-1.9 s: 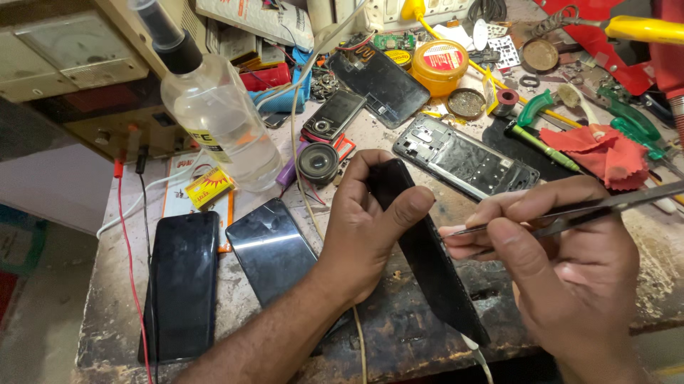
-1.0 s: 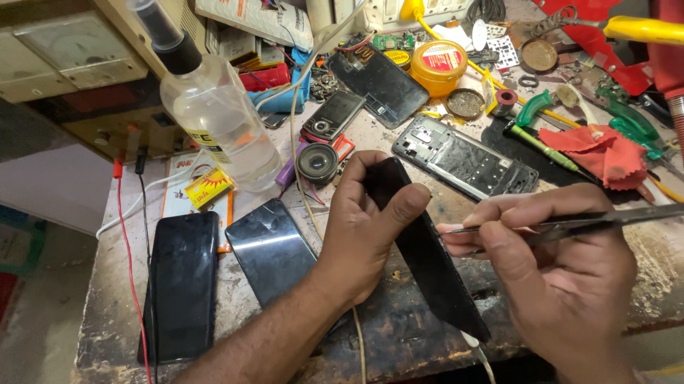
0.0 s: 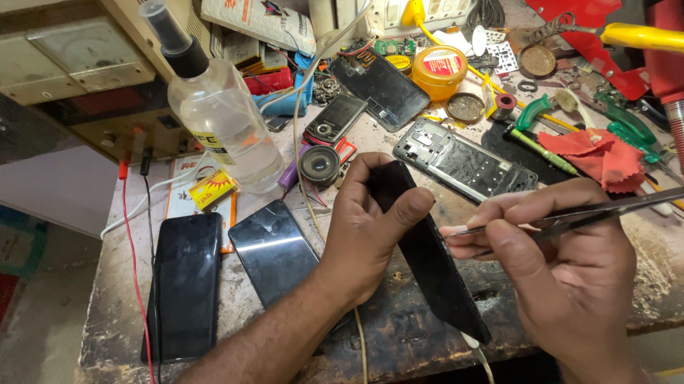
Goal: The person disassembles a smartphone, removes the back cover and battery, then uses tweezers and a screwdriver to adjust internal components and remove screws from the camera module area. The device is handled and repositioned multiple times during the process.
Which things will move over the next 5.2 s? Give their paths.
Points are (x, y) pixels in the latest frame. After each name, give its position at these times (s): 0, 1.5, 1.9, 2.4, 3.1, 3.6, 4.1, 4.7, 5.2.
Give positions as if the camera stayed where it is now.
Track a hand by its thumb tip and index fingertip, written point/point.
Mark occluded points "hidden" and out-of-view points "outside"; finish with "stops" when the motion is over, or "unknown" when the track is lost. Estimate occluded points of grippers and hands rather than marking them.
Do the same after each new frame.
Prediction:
black smartphone with exposed battery: (430, 256) (431, 254) (417, 246) (386, 253) (462, 254) (460, 244) (454, 239) (454, 239) (458, 245)
black phone back frame: (465, 164) (465, 164) (465, 164) (465, 164) (465, 164) (465, 164) (465, 164) (461, 151) (467, 163)
metal tweezers: (572, 217) (547, 181) (552, 179) (569, 217) (582, 226) stops
white charging cable: (484, 363) (484, 363) (484, 363) (484, 363) (484, 363) (484, 363) (484, 363) (484, 363) outside
left hand: (424, 196)/(399, 167) (430, 195)/(400, 169) (391, 177)/(383, 171) (345, 179)/(382, 160) (426, 259)/(421, 193) (352, 186)/(377, 171) (363, 170)/(365, 156) (338, 126)/(352, 129) (427, 279)/(427, 186)
right hand: (504, 228)/(518, 210) (496, 200)/(502, 184) (521, 197)/(515, 182) (541, 225)/(599, 193) (487, 312)/(485, 228) (492, 300)/(498, 211) (510, 218)/(521, 187) (478, 182)/(490, 134) (540, 279)/(551, 252)

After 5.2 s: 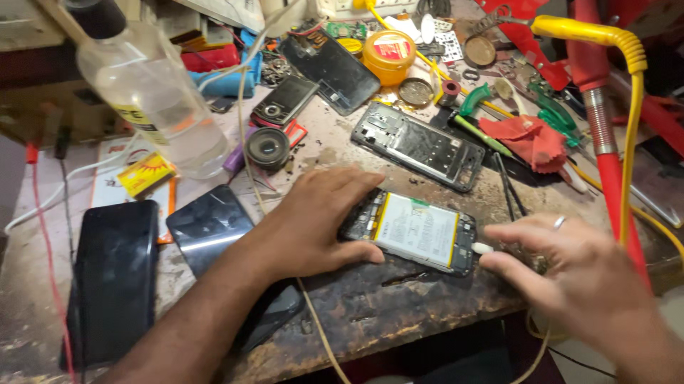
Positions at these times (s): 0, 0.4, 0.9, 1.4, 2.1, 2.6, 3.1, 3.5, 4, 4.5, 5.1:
black smartphone with exposed battery: (410, 229) (403, 234) (396, 231) (404, 241) (408, 228) (406, 240) (415, 233) (427, 199) (377, 180) (407, 155) (422, 217)
black phone back frame: (418, 147) (418, 147) (418, 147) (418, 147) (444, 136) (409, 225) (414, 227) (427, 195) (377, 180) (407, 157) (431, 216)
white charging cable: (543, 347) (507, 347) (517, 343) (499, 336) hidden hidden hidden hidden hidden hidden hidden
left hand: (382, 263)/(381, 171) (364, 268)/(380, 184) (362, 268)/(371, 186) (376, 275)/(384, 195) (348, 160)/(346, 145) (345, 183)/(340, 173) (361, 198)/(340, 168) (371, 184)/(373, 138) (331, 145)/(340, 126) (385, 184)/(383, 144) (411, 239)/(410, 208)
right hand: (483, 257)/(492, 231) (478, 259)/(483, 237) (502, 256)/(511, 240) (494, 186)/(513, 169) (467, 186)/(483, 130) (462, 272)/(453, 215) (449, 272)/(454, 201) (443, 248)/(477, 174) (392, 231)/(424, 167) (453, 148)/(431, 136) (455, 225)/(440, 193)

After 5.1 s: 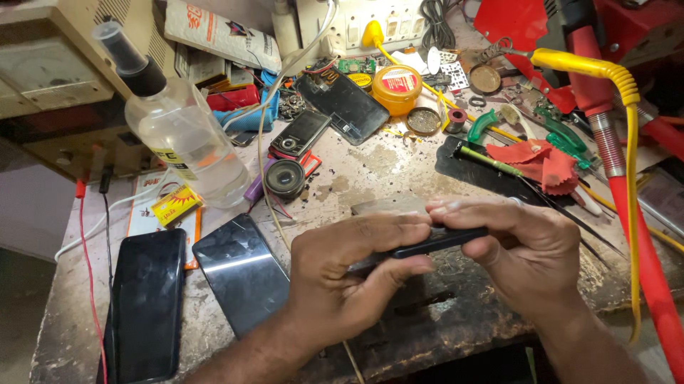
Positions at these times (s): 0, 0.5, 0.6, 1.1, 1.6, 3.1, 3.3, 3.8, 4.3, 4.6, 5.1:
black smartphone with exposed battery: (433, 241) (427, 205) (420, 196) (402, 226) (400, 238) (394, 205) (390, 217) (405, 189) (382, 148) (370, 140) (387, 136)
black phone back frame: (436, 244) (426, 207) (419, 199) (401, 226) (399, 238) (393, 205) (389, 217) (404, 190) (382, 148) (369, 140) (387, 136)
left hand: (422, 264)/(420, 234) (380, 225)/(401, 181) (375, 215)/(396, 182) (379, 193)/(386, 182) (392, 211)/(393, 192) (378, 194)/(382, 192) (368, 184)/(382, 202) (397, 208)/(401, 200) (378, 202)/(381, 178) (370, 195)/(329, 128) (356, 183)/(378, 168)
right hand: (466, 249)/(451, 218) (464, 207)/(453, 181) (450, 192)/(439, 164) (428, 157)/(414, 165) (413, 175)/(403, 168) (418, 179)/(401, 168) (411, 190)/(394, 177) (443, 151)/(421, 161) (424, 164)/(408, 180) (418, 180)/(398, 170) (410, 193)/(396, 167)

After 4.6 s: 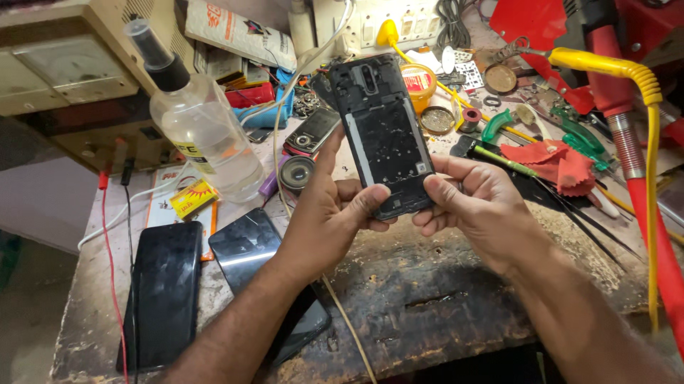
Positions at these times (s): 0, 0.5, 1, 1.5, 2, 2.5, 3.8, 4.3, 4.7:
black smartphone with exposed battery: (383, 138) (400, 134) (374, 170) (396, 190) (377, 157) (404, 187) (411, 190) (368, 209) (365, 196)
black phone back frame: (383, 138) (400, 134) (374, 170) (396, 190) (377, 157) (404, 188) hidden hidden hidden
metal tweezers: (586, 222) (586, 222) (586, 222) (586, 222) (586, 222) (586, 222) (586, 222) (586, 222) (561, 196)
left hand: (382, 193)/(342, 126) (368, 180)/(390, 166) (343, 161)/(364, 160) (369, 179)/(391, 175) (356, 169)/(343, 123) (381, 195)/(358, 174) (384, 214)/(379, 211) (386, 190)/(371, 170) (368, 175)/(353, 153)
right hand: (430, 179)/(410, 169) (422, 191)/(408, 166) (421, 194)/(400, 203) (446, 168)/(428, 179) (413, 196)/(413, 181) (418, 206)/(422, 174) (442, 196)/(433, 184) (536, 207)/(554, 183) (571, 220)/(581, 187)

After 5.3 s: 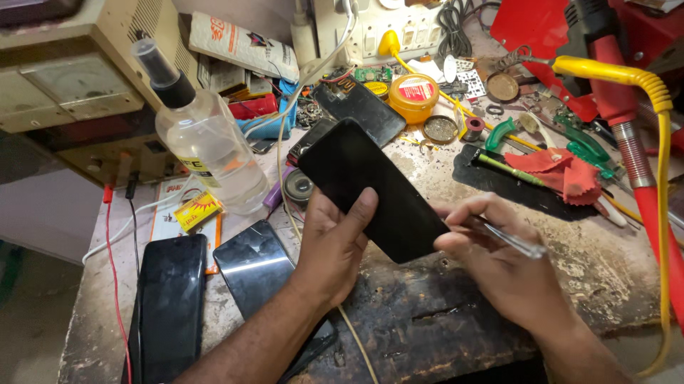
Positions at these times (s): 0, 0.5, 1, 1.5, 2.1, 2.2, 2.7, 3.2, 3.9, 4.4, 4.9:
black smartphone with exposed battery: (373, 192) (428, 218) (424, 231) (427, 230) (427, 231) (427, 232) (427, 232) (427, 233) (426, 232) (430, 233) (437, 251)
metal tweezers: (504, 236) (543, 175) (524, 174) (522, 170) (548, 173) (599, 173) (548, 234) (543, 236) (529, 251) (494, 297) (483, 297)
left hand: (367, 196)/(358, 163) (387, 212)/(391, 197) (401, 222)/(405, 217) (412, 220)/(414, 214) (405, 225)/(401, 227) (406, 229)/(405, 227) (405, 228)/(401, 230) (404, 231)/(400, 230) (406, 235)/(404, 229) (419, 253)/(415, 236) (419, 278)/(418, 260)
right hand: (447, 237)/(455, 221) (481, 218)/(497, 193) (474, 220)/(478, 186) (473, 222)/(473, 181) (509, 187)/(506, 156) (576, 168)/(557, 155) (474, 231)/(507, 209) (469, 232)/(499, 218) (460, 239)/(489, 236) (468, 293)/(478, 283) (481, 333)/(483, 317)

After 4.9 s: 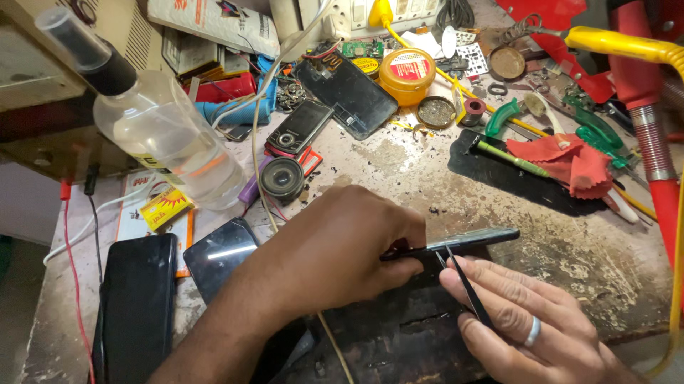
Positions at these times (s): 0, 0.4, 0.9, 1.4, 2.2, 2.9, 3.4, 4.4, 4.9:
black smartphone with exposed battery: (430, 247) (430, 249) (432, 241) (427, 232) (421, 229) (420, 229) (421, 230) (428, 240) (437, 243)
metal tweezers: (478, 304) (495, 298) (533, 301) (549, 255) (543, 199) (532, 222) (526, 232) (592, 237) (575, 254)
left hand: (410, 276)/(409, 256) (418, 276)/(412, 256) (417, 257)/(415, 243) (388, 231)/(402, 223) (396, 212)/(387, 210) (396, 211)/(386, 207) (396, 211)/(389, 208) (412, 239)/(401, 231) (419, 250)/(404, 245)
right hand: (474, 333)/(477, 318) (473, 324)/(486, 309) (477, 292)/(517, 286) (485, 243)/(524, 232) (472, 208)/(497, 192) (466, 216)/(492, 209) (459, 223)/(486, 219) (535, 218)/(570, 202) (478, 252)/(506, 212)

